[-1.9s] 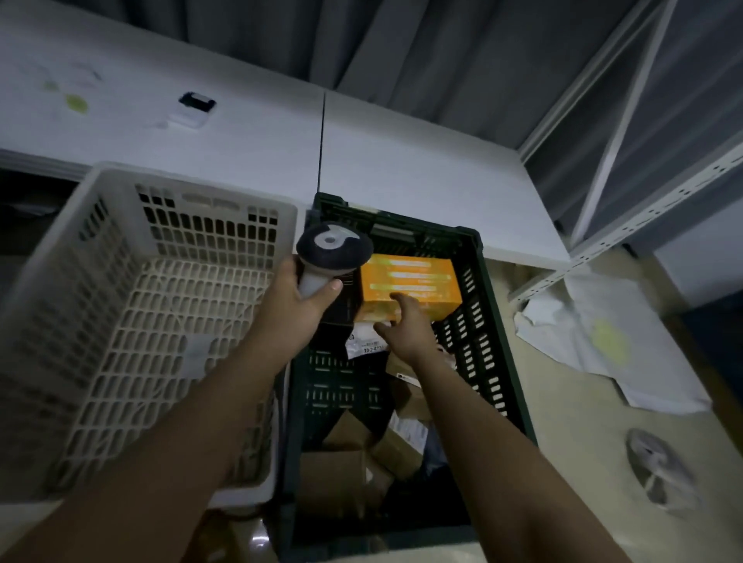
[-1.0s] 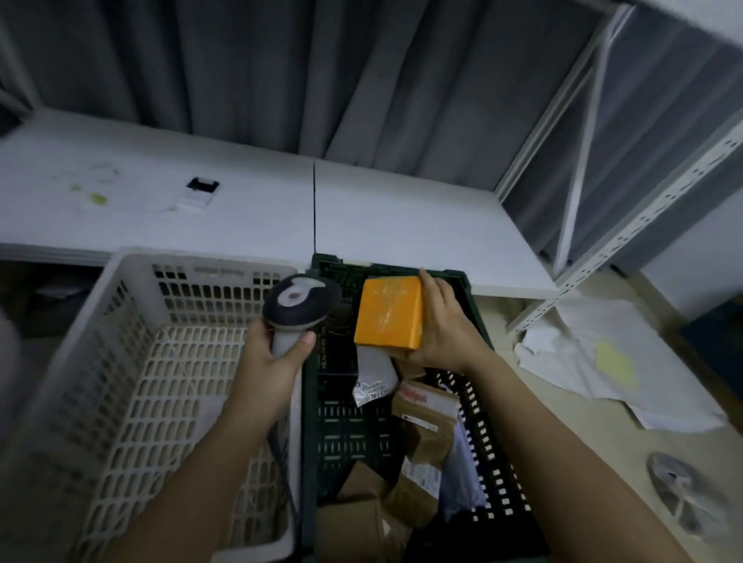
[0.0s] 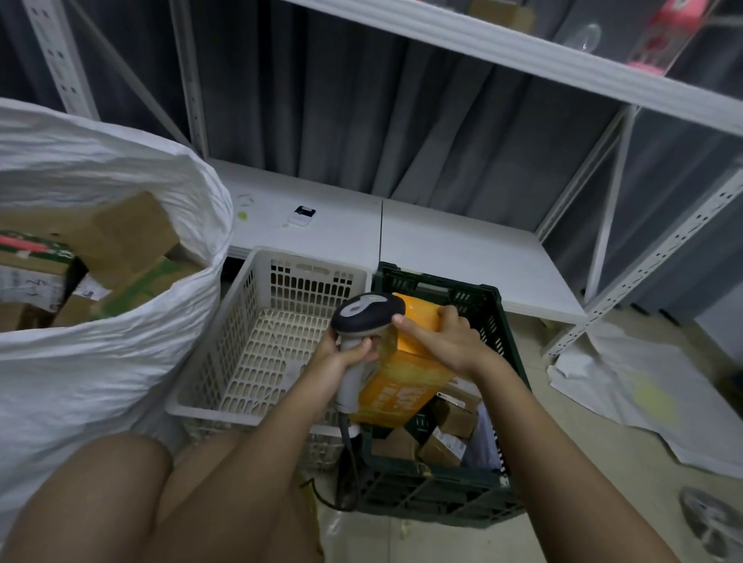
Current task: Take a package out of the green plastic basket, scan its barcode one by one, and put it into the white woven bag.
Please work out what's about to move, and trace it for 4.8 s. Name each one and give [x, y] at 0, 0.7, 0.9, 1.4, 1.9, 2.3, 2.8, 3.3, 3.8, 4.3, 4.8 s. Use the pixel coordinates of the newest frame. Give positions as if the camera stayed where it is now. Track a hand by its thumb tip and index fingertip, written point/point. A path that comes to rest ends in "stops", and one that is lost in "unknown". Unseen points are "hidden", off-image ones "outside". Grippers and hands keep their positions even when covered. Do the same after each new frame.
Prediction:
handheld barcode scanner: [366, 317] [334, 318] [341, 329] [362, 349] [358, 351] [354, 325] [349, 334] [350, 335] [349, 308] [68, 134] outside
orange and yellow carton: [406, 366] [392, 372] [393, 390] [398, 383] [389, 380] [408, 342] [403, 338] [405, 338] [404, 333] [267, 141] outside
left hand: [372, 345]/[362, 317] [344, 341]/[325, 321] [352, 351]/[333, 328] [366, 365]/[351, 341] [360, 367]/[345, 342] [355, 353]/[344, 320] [350, 360]/[339, 325] [350, 360]/[340, 325] [352, 336]/[337, 299] [95, 187]/[42, 141] outside
right hand: [397, 317]/[434, 306] [430, 376]/[452, 339] [434, 396]/[439, 366] [436, 385]/[447, 401] [401, 370]/[437, 393] [423, 317]/[466, 311] [416, 315]/[462, 308] [417, 317]/[460, 309] [411, 310]/[466, 301] [280, 112]/[386, 110] outside/[62, 122]

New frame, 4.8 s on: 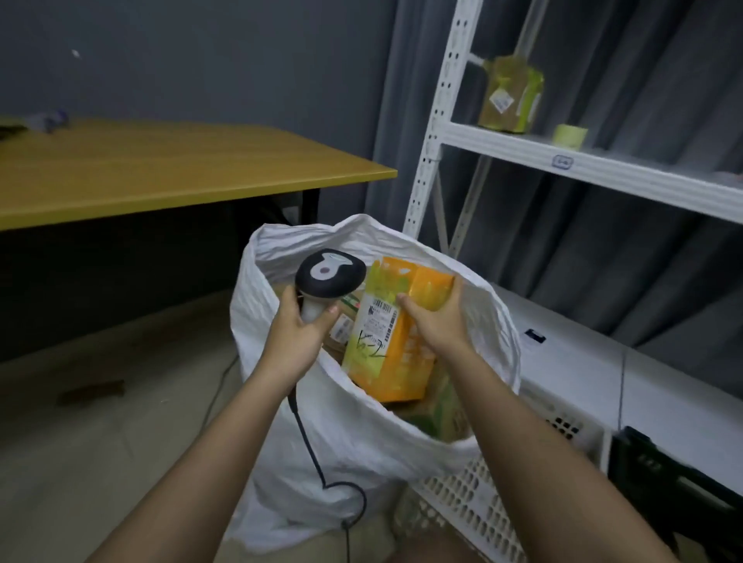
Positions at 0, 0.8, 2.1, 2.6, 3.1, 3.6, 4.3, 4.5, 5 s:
handheld barcode scanner: [329, 276] [385, 300] [690, 558] [672, 545] [659, 546] [671, 554] [661, 554] [652, 539] [640, 529]
orange and yellow carton: [397, 330] [391, 342] hidden hidden hidden hidden hidden hidden [388, 350]
left hand: [336, 301]/[316, 274] [390, 324]/[371, 295] outside/[684, 559] outside/[665, 543] outside/[656, 547] outside/[662, 552] outside/[654, 554] outside/[644, 544] [647, 557]/[614, 510]
right hand: [400, 290]/[460, 270] [400, 347]/[407, 330] outside outside unknown

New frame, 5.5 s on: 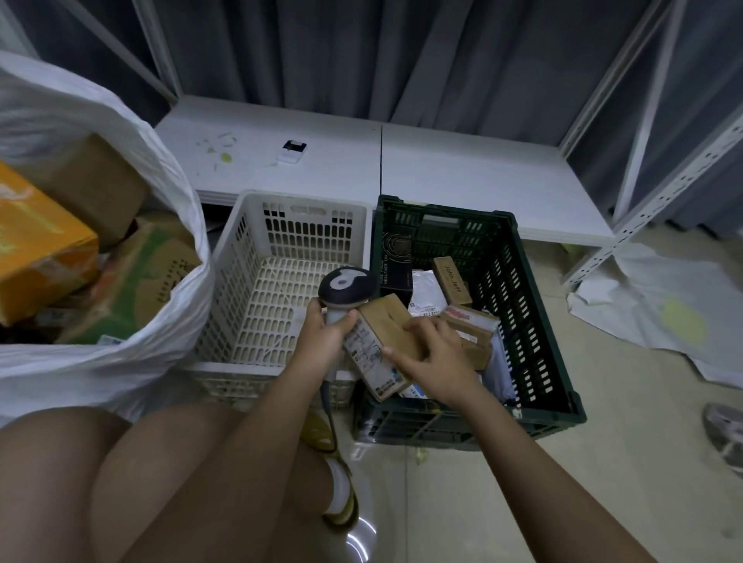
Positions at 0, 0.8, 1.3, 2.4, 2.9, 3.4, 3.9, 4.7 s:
handheld barcode scanner: [346, 289] [349, 281] [351, 277] [357, 281] [27, 99] outside outside outside
brown cardboard box with white label: [383, 346] [380, 331] [398, 298] [399, 284] [166, 148] outside outside outside
left hand: [355, 309]/[336, 289] [356, 304]/[339, 281] [352, 303]/[338, 275] [358, 306]/[340, 273] [69, 163]/outside outside outside outside
right hand: [385, 347]/[401, 333] [400, 317]/[411, 297] [413, 291]/[430, 274] [409, 279]/[429, 263] [202, 143]/[243, 104] outside outside outside

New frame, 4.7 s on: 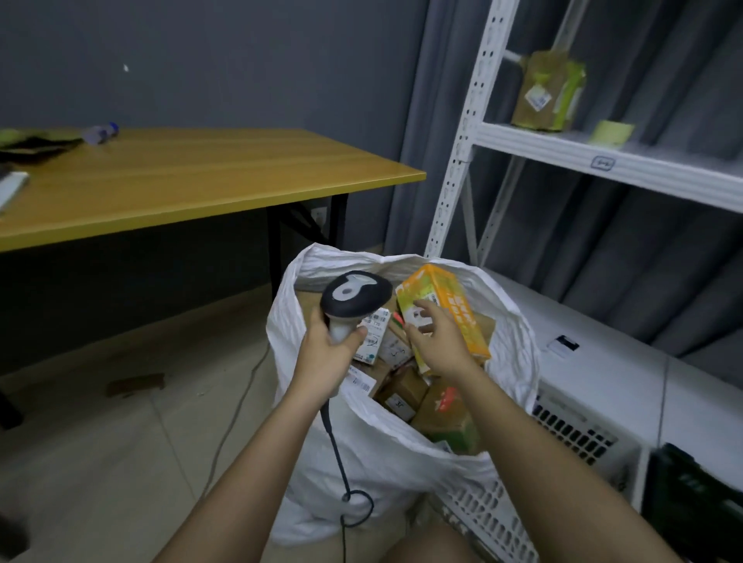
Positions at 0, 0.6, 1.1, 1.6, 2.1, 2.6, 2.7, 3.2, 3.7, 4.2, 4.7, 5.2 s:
handheld barcode scanner: [354, 297] outside outside [740, 551] [736, 533] [692, 537] [682, 538] outside outside [671, 542] [520, 339] [502, 351]
small cardboard box with red-printed tape: hidden hidden outside outside outside outside outside outside outside [692, 552] [517, 360] [395, 356]
left hand: [365, 325]/[342, 295] outside/[734, 458] outside outside/[722, 549] [742, 562]/[717, 531] outside/[671, 521] outside/[661, 518] outside/[655, 539] outside/[651, 542] outside/[651, 521] [528, 372]/[503, 329] [504, 383]/[488, 344]
right hand: [403, 320]/[414, 296] outside outside outside outside outside outside outside outside outside [578, 389]/[593, 380] [532, 424]/[527, 407]

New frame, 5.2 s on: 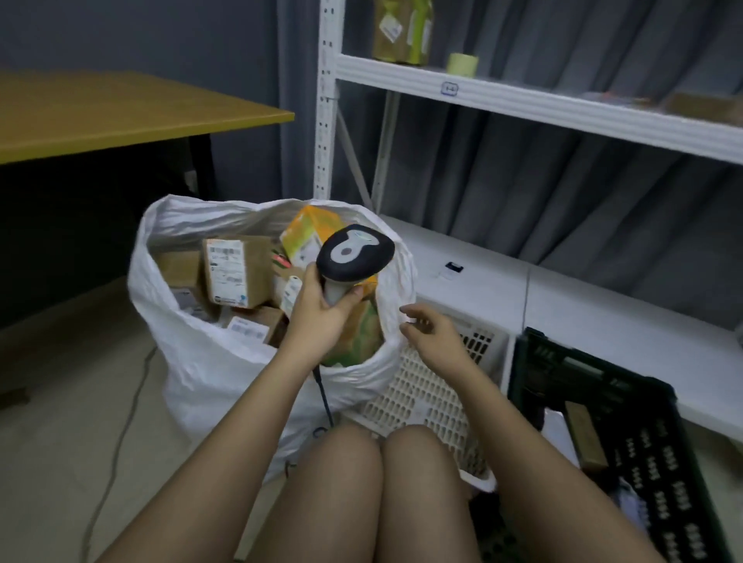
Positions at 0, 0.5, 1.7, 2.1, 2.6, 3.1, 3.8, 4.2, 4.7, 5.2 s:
handheld barcode scanner: [354, 255] [586, 352] [558, 425] [549, 410] [514, 401] [515, 410] [513, 412] [506, 411] [504, 403] [418, 265]
small clear-taped cardboard box: [590, 560] [590, 560] [578, 542] [576, 459] [554, 427] [555, 419] [549, 434] [547, 432] [546, 424] [470, 302]
left hand: [361, 285]/[340, 251] [587, 381]/[569, 345] [557, 445]/[552, 424] [551, 431]/[544, 407] [518, 424]/[507, 396] [517, 436]/[509, 410] [514, 436]/[500, 400] [508, 434]/[491, 401] [506, 427]/[490, 396] [424, 294]/[398, 258]
right hand: [403, 323]/[397, 310] [609, 485]/[606, 479] [585, 523]/[614, 530] [577, 490]/[619, 458] [556, 459]/[592, 427] [559, 450]/[594, 417] [552, 464]/[584, 421] [552, 463]/[583, 421] [551, 458]/[584, 416] [468, 343]/[513, 293]

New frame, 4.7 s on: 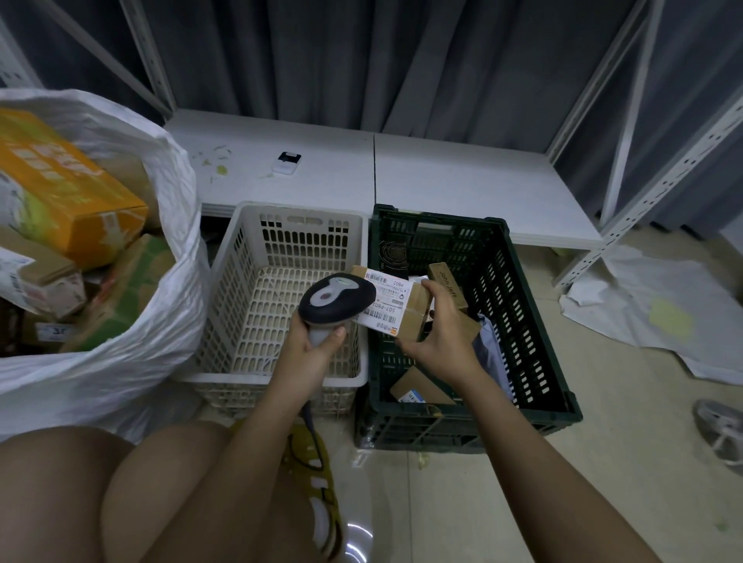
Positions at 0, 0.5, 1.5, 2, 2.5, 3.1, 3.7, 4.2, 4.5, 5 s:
handheld barcode scanner: [336, 302] [59, 154] outside outside outside hidden hidden hidden hidden [367, 174]
small clear-taped cardboard box: [390, 303] [224, 196] outside outside outside hidden hidden hidden hidden hidden
white woven bag: [93, 279] [93, 279] [50, 325] [58, 325] [28, 311] [53, 301] [63, 299] [53, 310] [22, 295] [22, 295]
left hand: [342, 328]/[322, 299] [97, 206]/[17, 152] outside outside outside unknown
right hand: [396, 336]/[419, 283] [235, 257]/[271, 164] [102, 232]/[138, 183] [77, 186]/[78, 213] outside outside outside outside outside [475, 281]/[468, 277]

